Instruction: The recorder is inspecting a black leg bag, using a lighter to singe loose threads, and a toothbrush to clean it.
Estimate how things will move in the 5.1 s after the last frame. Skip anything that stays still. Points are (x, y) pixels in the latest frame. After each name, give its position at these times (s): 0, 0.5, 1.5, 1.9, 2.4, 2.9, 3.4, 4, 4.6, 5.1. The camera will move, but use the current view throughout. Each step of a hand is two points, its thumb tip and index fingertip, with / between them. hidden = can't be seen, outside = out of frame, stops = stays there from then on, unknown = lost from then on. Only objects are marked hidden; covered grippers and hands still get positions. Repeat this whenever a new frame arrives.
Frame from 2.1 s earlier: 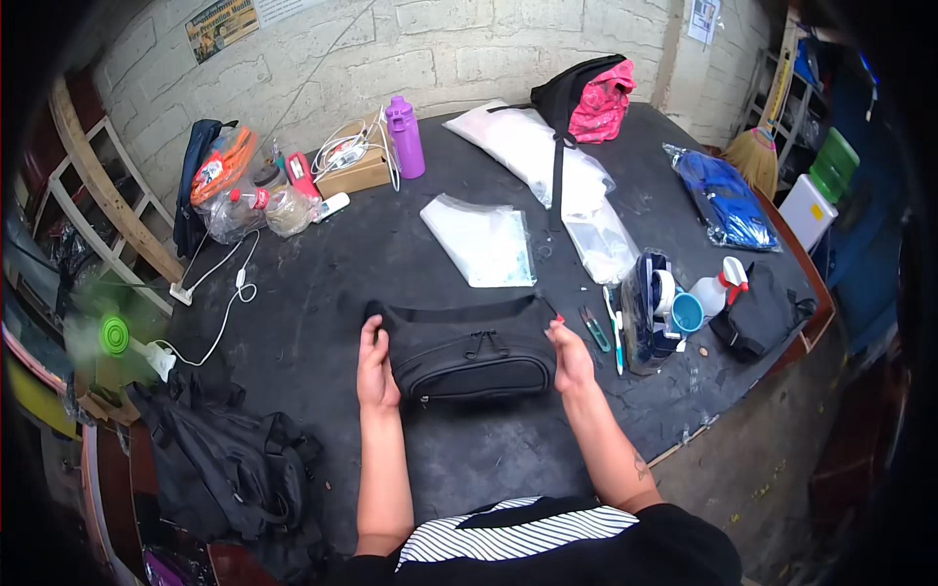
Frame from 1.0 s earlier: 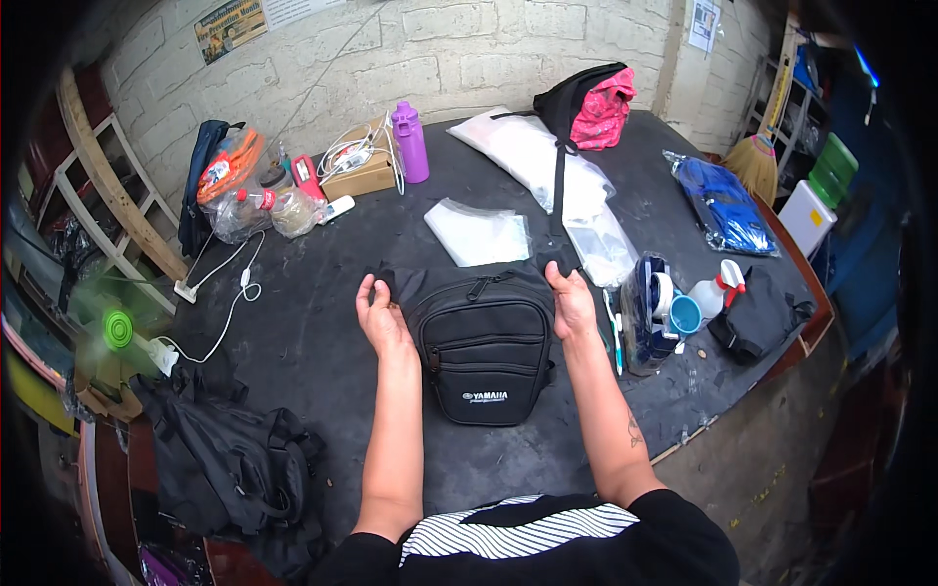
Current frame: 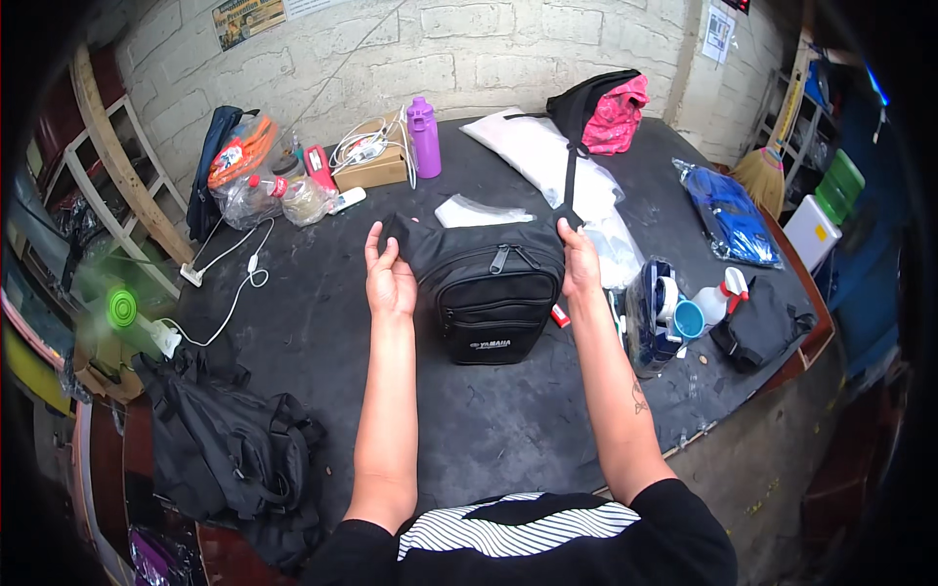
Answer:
black Yamaha leg bag: (492, 296) (494, 297) (497, 303) (494, 325) (482, 368) (485, 393) (491, 397) (506, 394) (498, 405) (493, 415)
green thread snips: (602, 331) (602, 331) (602, 331) (602, 331) (602, 331) (602, 331) (602, 331) (602, 331) (539, 298) (566, 302)
left hand: (391, 239)/(378, 221) (432, 252)/(399, 215) (438, 215)/(433, 209) (489, 193)/(500, 200) (353, 218)/(376, 227) (340, 328)/(349, 321) (524, 273)/(511, 250) (515, 260)/(521, 265) (497, 277)/(502, 285) (497, 280)/(505, 283)
right hand: (562, 219)/(552, 213) (562, 217)/(543, 217) (553, 201)/(528, 188) (504, 247)/(544, 195) (569, 252)/(585, 220) (568, 288)/(582, 278) (545, 297)/(558, 268) (542, 326)/(554, 311) (529, 305)/(530, 269) unknown

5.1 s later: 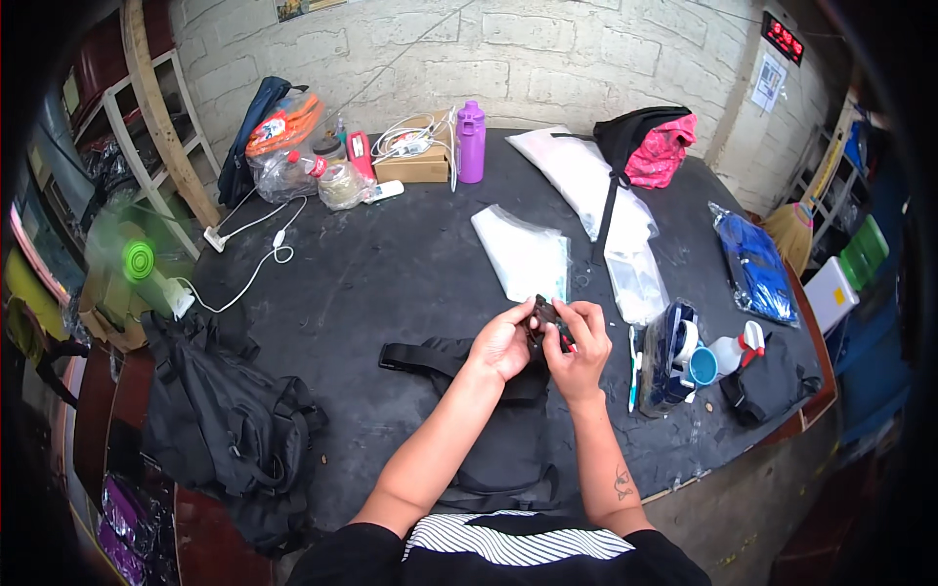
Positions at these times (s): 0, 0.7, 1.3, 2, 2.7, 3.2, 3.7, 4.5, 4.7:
red lighter: (585, 339) (585, 339) (579, 288) (566, 315) (596, 305) (563, 306) (549, 311) (630, 301) (625, 301)
green thread snips: (592, 333) (610, 339) (607, 367) stops
left hand: (528, 300)/(536, 305) (514, 288)/(520, 295) (535, 253)/(536, 263) (549, 266)/(543, 275) (571, 287)/(561, 282) (528, 253)/(534, 265) (525, 259)/(527, 271) (544, 318)/(543, 301) (537, 326)/(529, 303)

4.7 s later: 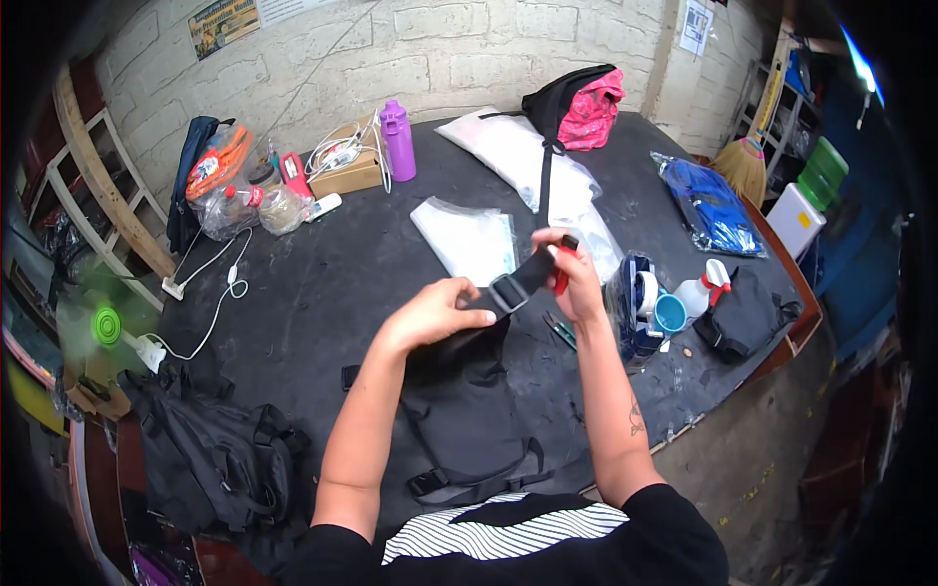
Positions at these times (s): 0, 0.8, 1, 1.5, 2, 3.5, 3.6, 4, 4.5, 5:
black Yamaha leg bag: (463, 407) (456, 399) (457, 400) (459, 319) (438, 305) (418, 304) (420, 305) (421, 310) (430, 303) (422, 301)
red lighter: (563, 264) (513, 263) (506, 260) (544, 189) (470, 415) (571, 314) stops
left hand: (482, 306)/(472, 286) (447, 276)/(442, 294) (428, 299)/(421, 322) (328, 279)/(324, 259) (426, 322)/(453, 349) (432, 364)/(428, 340) (420, 364)/(418, 343) (427, 373)/(430, 367) (455, 357)/(455, 364) (456, 356)/(458, 357)
right hand: (552, 247)/(540, 241) (497, 302)/(487, 267) (493, 294)/(490, 265) (521, 195)/(541, 181) (477, 420)/(469, 404) (484, 343)/(479, 316) (501, 312)/(502, 284) (629, 195)/(642, 197) (574, 219)/(584, 206) (472, 348)/(464, 333)

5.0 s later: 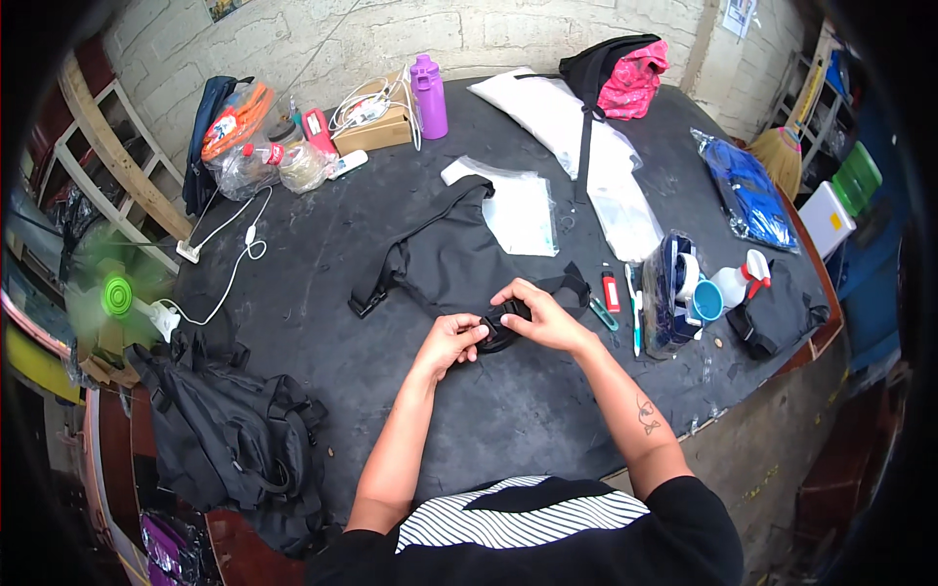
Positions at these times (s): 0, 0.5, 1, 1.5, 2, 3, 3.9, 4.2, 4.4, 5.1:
black Yamaha leg bag: (454, 267) (455, 266) (456, 265) (450, 273) (470, 263) (437, 280) (437, 278) (444, 280) (439, 279) (436, 276)
red lighter: (610, 292) (610, 292) (610, 292) (610, 292) (610, 292) (517, 275) (517, 289) (565, 259) (554, 266) (513, 287)
left hand: (487, 327)/(488, 328) (492, 330)/(493, 327) (491, 333)/(493, 327) (455, 336)/(460, 340) (488, 292)/(484, 268) (484, 236)/(490, 251) (488, 240)/(491, 255) (524, 259)/(510, 259) (506, 248)/(505, 252) (477, 235)/(487, 251)
right hand: (506, 320)/(497, 303) (503, 321)/(500, 312) (484, 332)/(475, 288) (587, 281)/(585, 240) (548, 294)/(563, 252) (513, 274)/(522, 272) (501, 278)/(514, 269) (538, 251)/(539, 264) (537, 250)/(533, 257) (495, 279)/(510, 265)

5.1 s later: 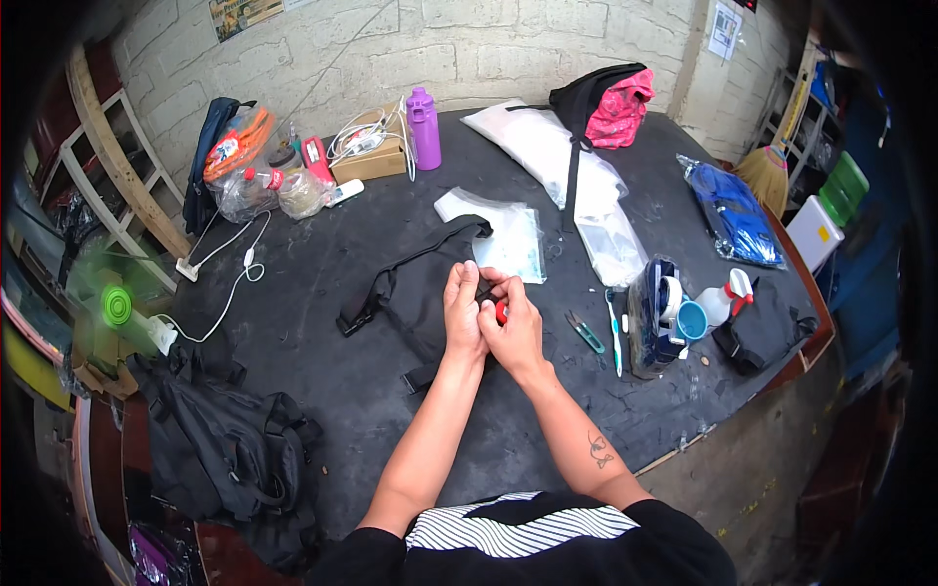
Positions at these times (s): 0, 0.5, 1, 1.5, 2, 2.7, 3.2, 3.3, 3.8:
black Yamaha leg bag: (428, 302) (426, 302) (458, 299) (441, 319) (433, 316) (482, 366) (482, 364) (482, 366) (485, 353)
red lighter: (501, 312) (501, 315) (564, 321) (570, 352) stops
left hand: (467, 263)/(477, 279) (468, 265)/(478, 280) (473, 327)/(454, 302) (420, 388)/(413, 372) (394, 388)/(398, 378) (431, 372)/(416, 361) (397, 345)/(389, 353) (401, 332)/(393, 343) (432, 331)/(407, 333)
right hand: (484, 305)/(499, 292) (486, 308)/(500, 293) (540, 317)/(552, 308) (483, 402)/(478, 389) (464, 380)/(462, 355) (551, 375)/(564, 355) (447, 370)/(451, 330) (449, 371)/(452, 334) (455, 397)/(456, 391)

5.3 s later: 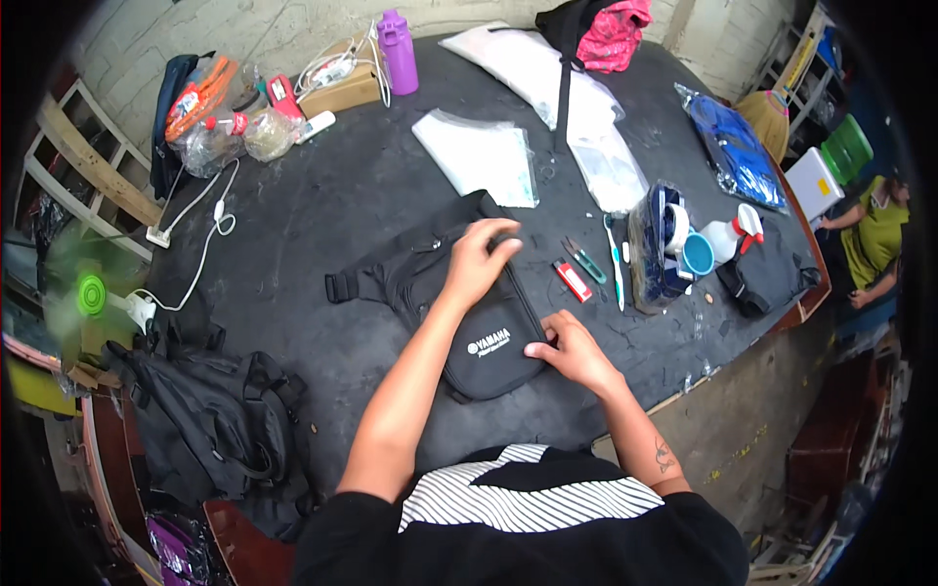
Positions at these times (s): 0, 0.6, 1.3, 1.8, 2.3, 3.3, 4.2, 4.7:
black Yamaha leg bag: (472, 315) (477, 317) (497, 280) (462, 253) (452, 232) (462, 235) stops
black Yamaha leg bag: (217, 413) (217, 413) (217, 413) (217, 413) (217, 413) (206, 441) (441, 60) (477, 237)
left hand: (509, 243)/(508, 235) (378, 244)/(415, 253) (327, 224)/(368, 199) (396, 242)/(326, 213) (406, 259)/(387, 245) (225, 437)/(198, 408) (374, 265)/(389, 253) (431, 242)/(421, 222)
right hand: (536, 340)/(549, 330) (538, 208)/(502, 215) (639, 188)/(654, 204) (528, 202)/(555, 146) (466, 250)/(472, 211) (254, 331)/(255, 315) (472, 139)/(430, 96) (526, 228)/(537, 210)

